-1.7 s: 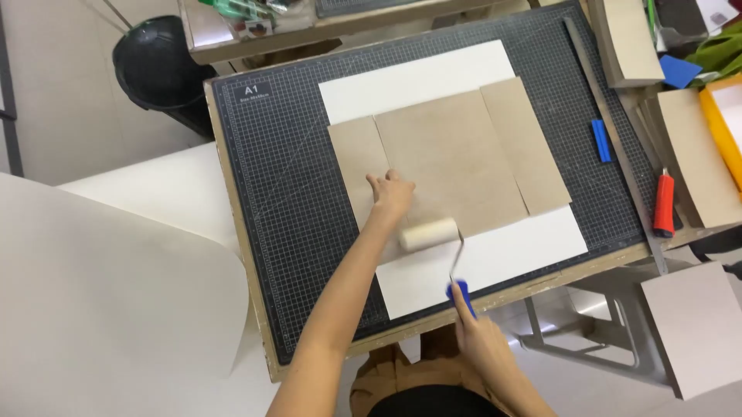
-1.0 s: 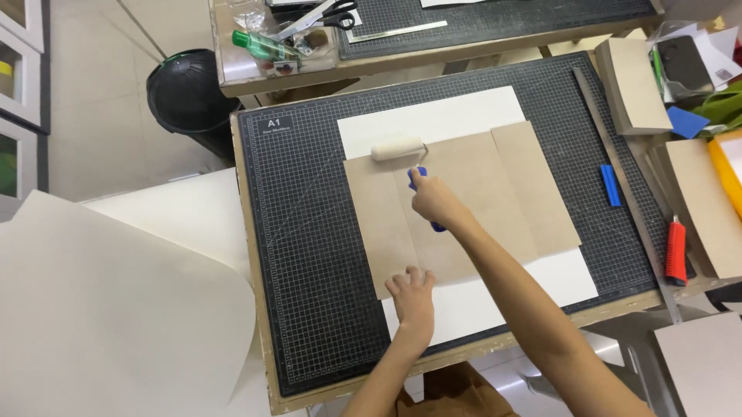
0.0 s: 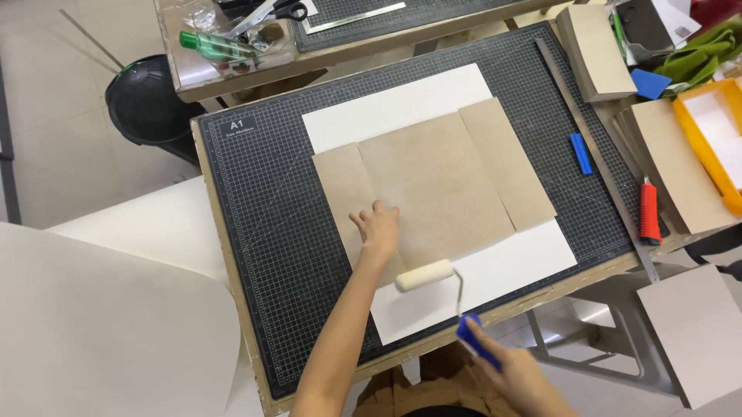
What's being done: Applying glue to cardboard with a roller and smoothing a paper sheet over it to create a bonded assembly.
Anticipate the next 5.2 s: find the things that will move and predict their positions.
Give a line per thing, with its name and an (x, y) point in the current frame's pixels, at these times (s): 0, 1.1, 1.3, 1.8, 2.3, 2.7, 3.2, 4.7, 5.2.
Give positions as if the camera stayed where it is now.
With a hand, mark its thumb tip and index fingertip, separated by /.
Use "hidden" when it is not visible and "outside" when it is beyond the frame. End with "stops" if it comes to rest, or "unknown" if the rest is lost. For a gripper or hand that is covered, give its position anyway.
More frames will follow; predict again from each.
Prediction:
paint roller with blue handle: (465, 317) (502, 239) (461, 143) (623, 250) outside outside outside outside (582, 244)
left hand: (383, 224)/(395, 219) (391, 243)/(393, 212) (388, 242)/(392, 211) (383, 255)/(382, 216) (371, 251)/(360, 217) (419, 251)/(399, 222) (442, 231)/(416, 207) (435, 250)/(420, 230) (422, 252)/(404, 215)
right hand: (476, 362)/(468, 317) (511, 270)/(498, 244) (461, 174)/(451, 144) (636, 290)/(634, 249) outside outside outside outside (600, 277)/(577, 249)

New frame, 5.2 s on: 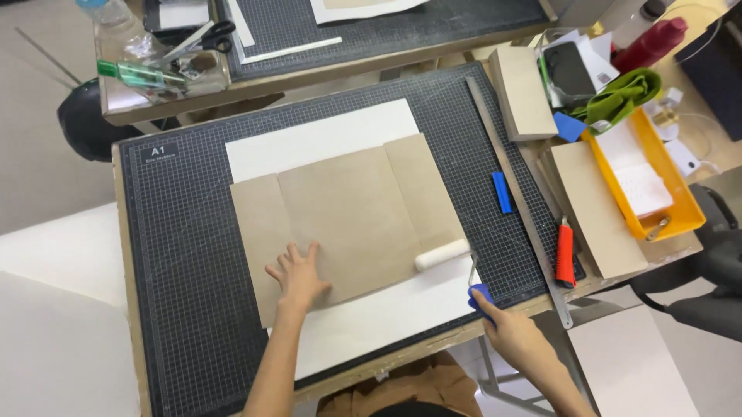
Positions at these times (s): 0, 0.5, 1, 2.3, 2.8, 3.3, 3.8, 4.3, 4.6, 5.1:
paint roller with blue handle: (477, 287) (442, 200) (442, 189) (419, 237) (412, 246) (431, 309) (421, 291) (360, 183) (379, 249) (392, 327)
right hand: (488, 322)/(473, 292) (446, 230)/(437, 208) (452, 210)/(447, 193) (426, 276)/(415, 247) (415, 284)/(406, 256) (440, 350)/(431, 311) (424, 329)/(423, 290) (366, 210)/(358, 186) (385, 284)/(376, 256) (401, 367)/(392, 326)

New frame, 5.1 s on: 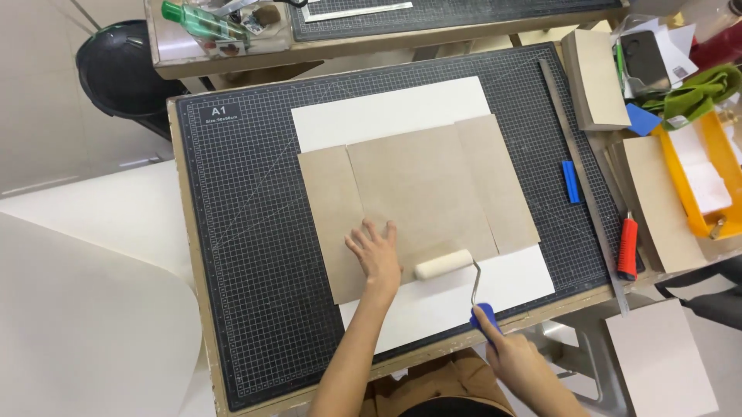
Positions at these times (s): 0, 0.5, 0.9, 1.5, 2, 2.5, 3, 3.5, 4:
paint roller with blue handle: (479, 307) (470, 301) (447, 243) (433, 271) (428, 301) (391, 260) (358, 216) (382, 283) (471, 340)
left hand: (401, 269)/(389, 225) (388, 252)/(390, 222) (394, 262)/(387, 220) (367, 295)/(368, 271) (363, 309)/(364, 278) (370, 301)/(369, 279) (370, 306)/(369, 281) (308, 274)/(321, 237) (373, 230)/(382, 226)
right hand: (492, 347)/(478, 306) (476, 344)/(470, 301) (454, 283)/(440, 247) (442, 309)/(425, 271) (437, 341)/(420, 302) (403, 299)/(384, 262) (365, 248)/(352, 213) (391, 328)/(375, 284) (486, 378)/(476, 331)

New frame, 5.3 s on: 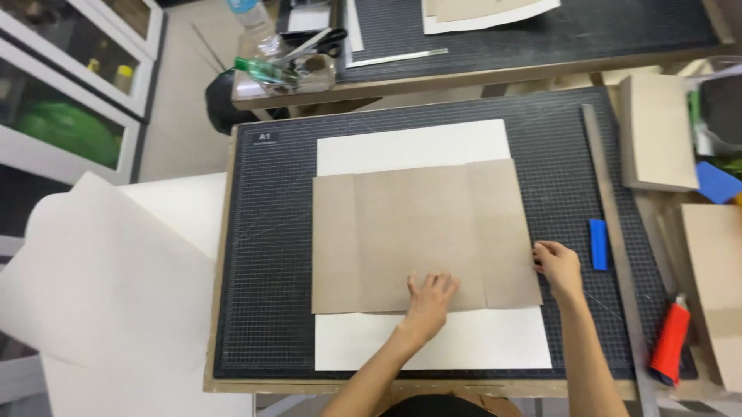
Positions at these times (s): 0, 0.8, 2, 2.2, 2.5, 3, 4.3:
left hand: (437, 300)/(458, 284) (306, 328)/(292, 310) (308, 307)/(298, 300) (307, 305)/(298, 299) (312, 302)/(307, 299) (313, 302)/(308, 300) (403, 281)/(416, 255)
right hand: (535, 246)/(537, 244) (550, 303)/(558, 283) (549, 300)/(564, 283) (549, 297)/(561, 281) (549, 299)/(562, 283) (551, 299)/(562, 284) (536, 239)/(538, 240)

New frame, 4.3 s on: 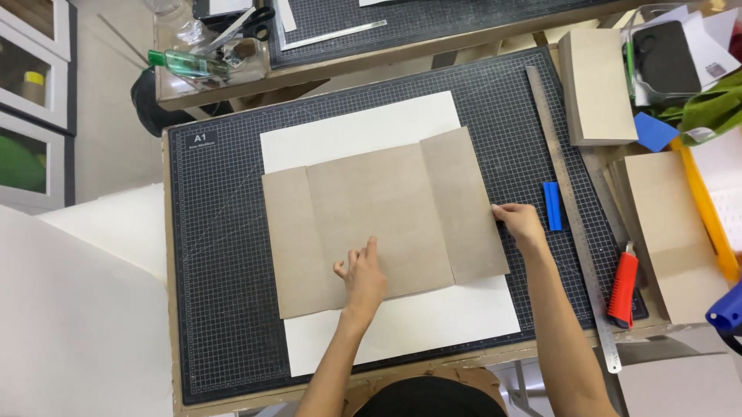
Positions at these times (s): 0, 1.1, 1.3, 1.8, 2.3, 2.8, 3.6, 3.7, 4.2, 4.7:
narrow cardboard strip: (464, 205) (471, 229) (463, 263) (476, 200) (464, 205) stops
left hand: (366, 271)/(376, 242) (399, 304)/(378, 225) (372, 289)/(398, 233) (411, 214)/(402, 157) (425, 211)/(428, 165) stops
right hand: (492, 208)/(495, 209) (602, 265)/(626, 228) (513, 313)/(508, 243) (474, 273)/(500, 239) (452, 269)/(478, 246) (449, 267)/(477, 244) (463, 263)/(476, 246) (463, 264)/(476, 247) (460, 265)/(471, 248) (464, 263)/(467, 242)

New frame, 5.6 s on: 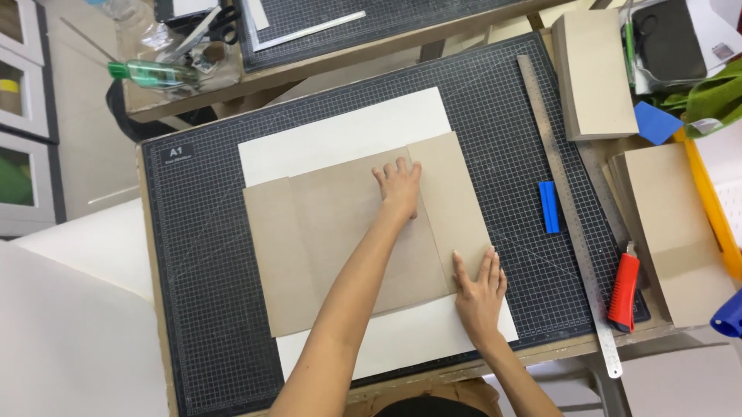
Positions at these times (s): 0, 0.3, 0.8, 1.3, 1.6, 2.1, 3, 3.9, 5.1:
large cardboard panel: (365, 235) (365, 235) (348, 235) (319, 246) (360, 237) (364, 234) (369, 233) stops
left hand: (411, 216)/(416, 166) (383, 184)/(377, 147) (317, 145)/(316, 157) (236, 117)/(293, 139) (331, 112)/(359, 132) (368, 133)/(369, 155) stops
right hand: (459, 275)/(455, 252) (475, 292)/(458, 261) (361, 332)/(372, 314) (378, 342)/(398, 321) (423, 315)/(396, 327) (419, 290)/(396, 306) stops

